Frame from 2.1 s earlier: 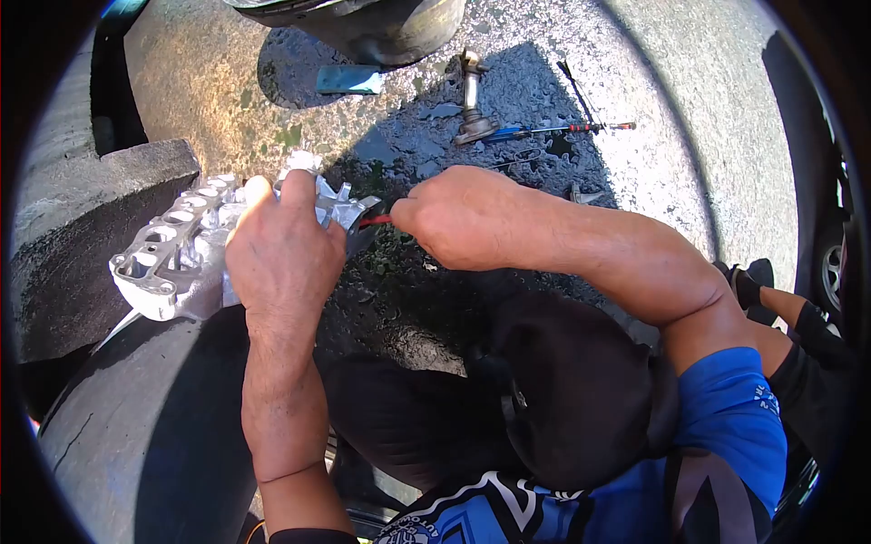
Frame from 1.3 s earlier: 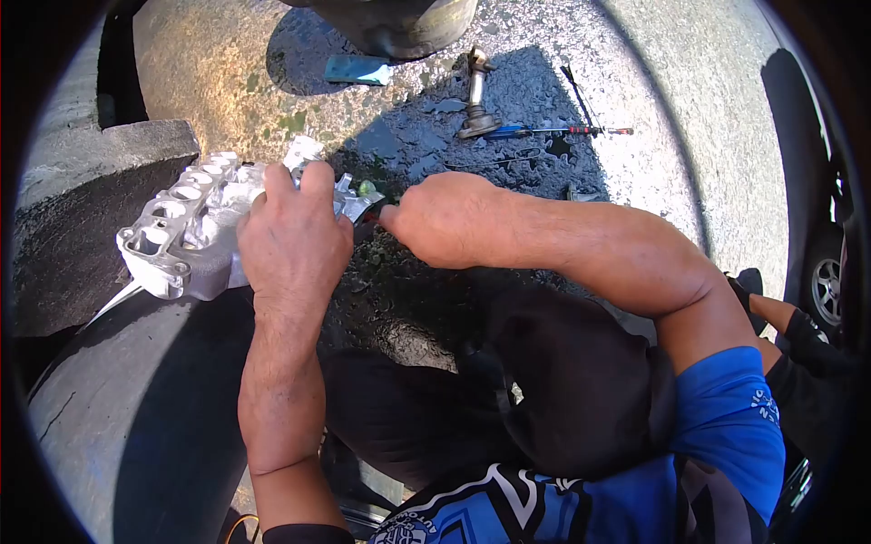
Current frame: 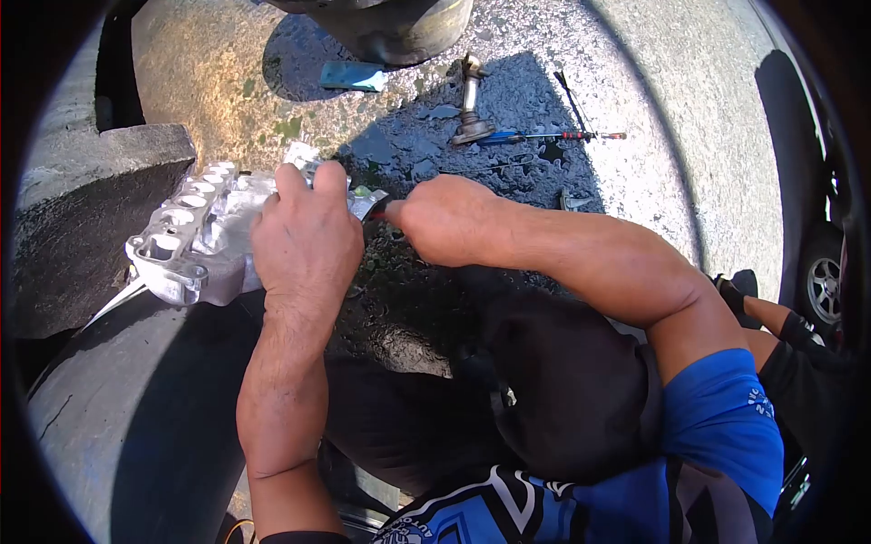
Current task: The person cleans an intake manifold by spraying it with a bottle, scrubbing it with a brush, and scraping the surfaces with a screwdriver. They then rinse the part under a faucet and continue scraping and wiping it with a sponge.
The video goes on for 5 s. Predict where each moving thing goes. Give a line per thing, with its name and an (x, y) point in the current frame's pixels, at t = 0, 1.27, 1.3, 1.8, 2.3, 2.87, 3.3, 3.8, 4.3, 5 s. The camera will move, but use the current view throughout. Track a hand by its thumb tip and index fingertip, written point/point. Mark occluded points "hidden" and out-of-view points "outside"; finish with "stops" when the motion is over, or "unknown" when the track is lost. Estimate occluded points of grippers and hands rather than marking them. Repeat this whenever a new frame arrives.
silver aluminum intake manifold: (240, 228) (237, 233) (237, 229) (206, 210) (207, 209) (196, 236) (182, 250) (167, 250) (153, 240) (141, 229)
red-handled brush: (380, 215) (368, 221) (368, 225) (352, 212) (352, 227) (500, 210) (517, 222) stops
blue sponge: (352, 76) (352, 76) (352, 76) (352, 76) (352, 76) (352, 76) (352, 76) (352, 76) (345, 98) (287, 153)
left hand: (330, 208)/(325, 194) (324, 233)/(314, 214) (327, 231)/(316, 209) (301, 190)/(298, 169) (311, 217)/(297, 185) (279, 241)/(259, 217) (262, 228)/(237, 201) (247, 223)/(223, 192) (223, 208)/(202, 190) (188, 166)/(171, 141)
right hand: (423, 232)/(407, 226) (409, 236)/(403, 231) (409, 240)/(402, 235) (385, 256)/(379, 247) (388, 234)/(381, 227) (528, 203)/(516, 189) (535, 176)/(532, 167) (455, 162)/(458, 145) (360, 105)/(350, 92) (303, 142)/(265, 144)

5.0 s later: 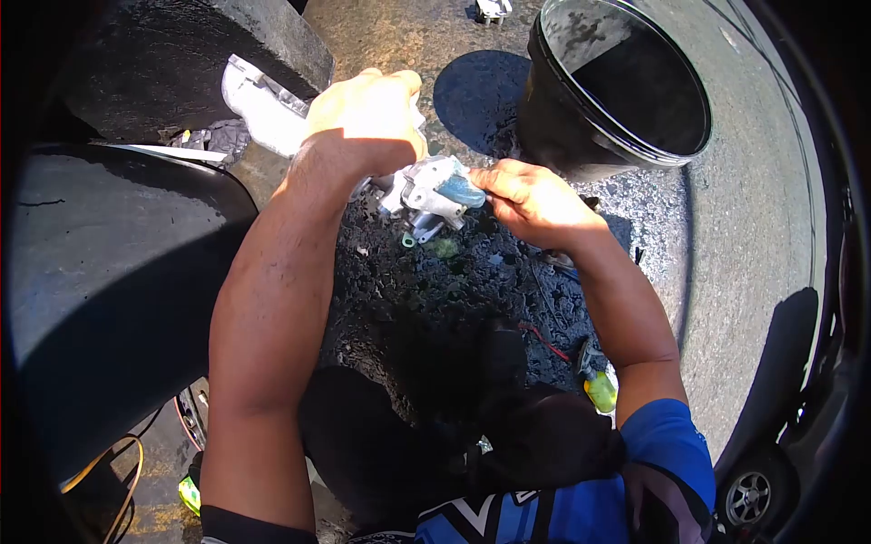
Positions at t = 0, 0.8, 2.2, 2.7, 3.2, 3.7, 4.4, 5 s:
silver aluminum intake manifold: (302, 133) (320, 146) (318, 212) (337, 210) (312, 223) (302, 216) (319, 228) (333, 203)
blue sponge: (461, 190) (488, 228) (523, 289) (507, 286) stops
thin metal wire brush: hidden hidden hidden hidden (545, 285) (496, 281) (490, 279) (471, 284)
left hand: (404, 132)/(400, 92) (424, 174)/(422, 133) (403, 249)/(395, 213) (412, 242)/(399, 211) (413, 245)/(399, 214) (409, 232)/(396, 203) (411, 252)/(397, 220) (425, 242)/(425, 218)
right hand: (497, 204)/(469, 177) (521, 239)/(510, 230) (538, 287)/(537, 268) (554, 325)/(563, 312) (557, 303)/(555, 293) (529, 295)/(549, 312) (513, 289)/(540, 321) (491, 292)/(516, 311)

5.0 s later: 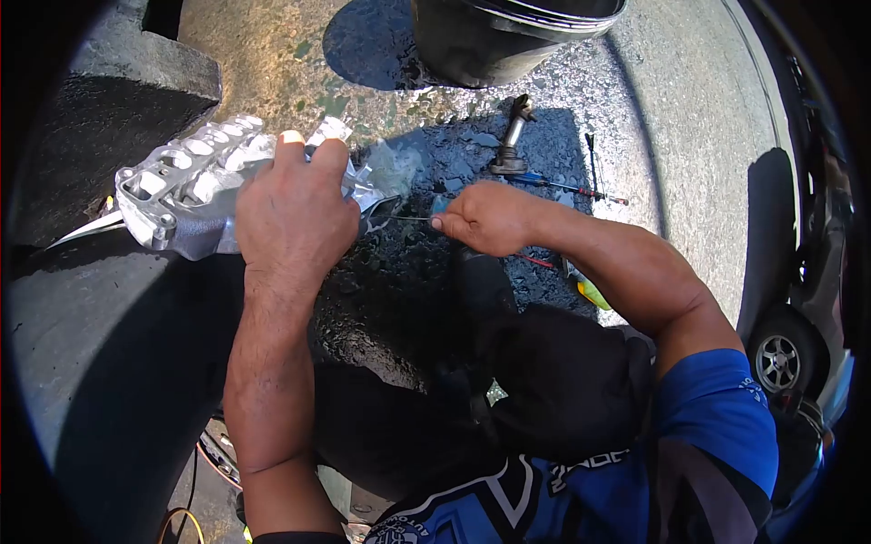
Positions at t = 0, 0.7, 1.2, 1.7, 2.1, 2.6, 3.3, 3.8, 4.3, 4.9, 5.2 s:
silver aluminum intake manifold: (229, 190) (235, 166) (241, 156) (234, 159) (226, 157) stops
left hand: (338, 190)/(327, 164) (341, 181)/(336, 153) (340, 182)/(327, 144) (331, 186)/(319, 153) (326, 176)/(316, 149) (320, 183)/(314, 153) (324, 190)/(312, 151) (320, 192)/(307, 154) (322, 191)/(310, 152) (321, 188)/(313, 154) (321, 178)/(318, 150)
right hand: (434, 217)/(471, 230) (445, 219)/(487, 246) (434, 214)/(475, 242) (427, 213)/(465, 230) (429, 218)/(463, 232) (426, 220)/(461, 237) (426, 218)/(467, 245) (425, 218)/(474, 248) (426, 217)/(474, 245) (421, 221)/(460, 251) (420, 221)/(465, 247)

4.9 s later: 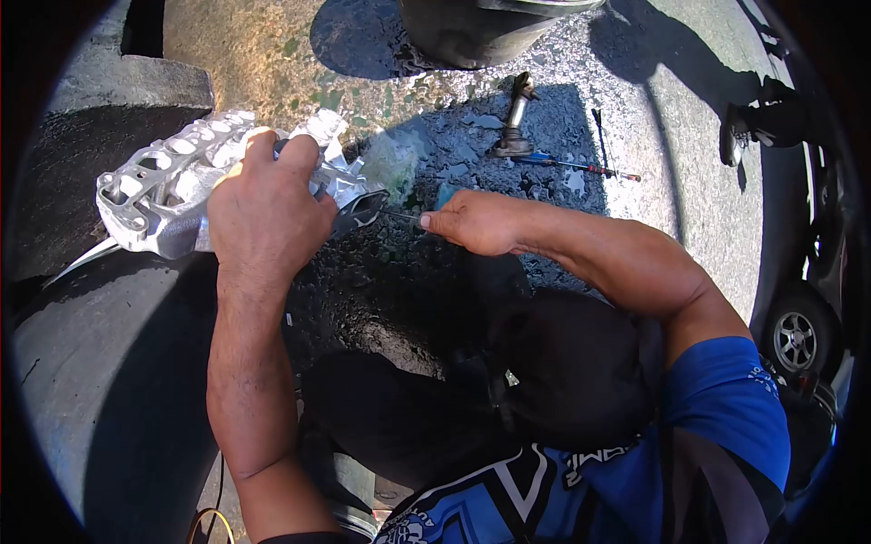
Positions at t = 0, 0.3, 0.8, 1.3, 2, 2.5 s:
silver aluminum intake manifold: (207, 184) (208, 182) (213, 173) (218, 168) (220, 180) (253, 237)
thin metal wire brush: (400, 215) (404, 216) (416, 213) (413, 210) (414, 216) (543, 207)
left hand: (312, 197)/(299, 165) (311, 188)/(303, 160) (321, 190)/(306, 153) (320, 185)/(309, 151) (301, 209)/(284, 176) (308, 287)/(256, 254)
right hand: (421, 218)/(464, 246) (419, 219)/(469, 241) (439, 220)/(479, 247) (437, 216)/(485, 234) (453, 225)/(487, 238) (557, 221)/(570, 228)

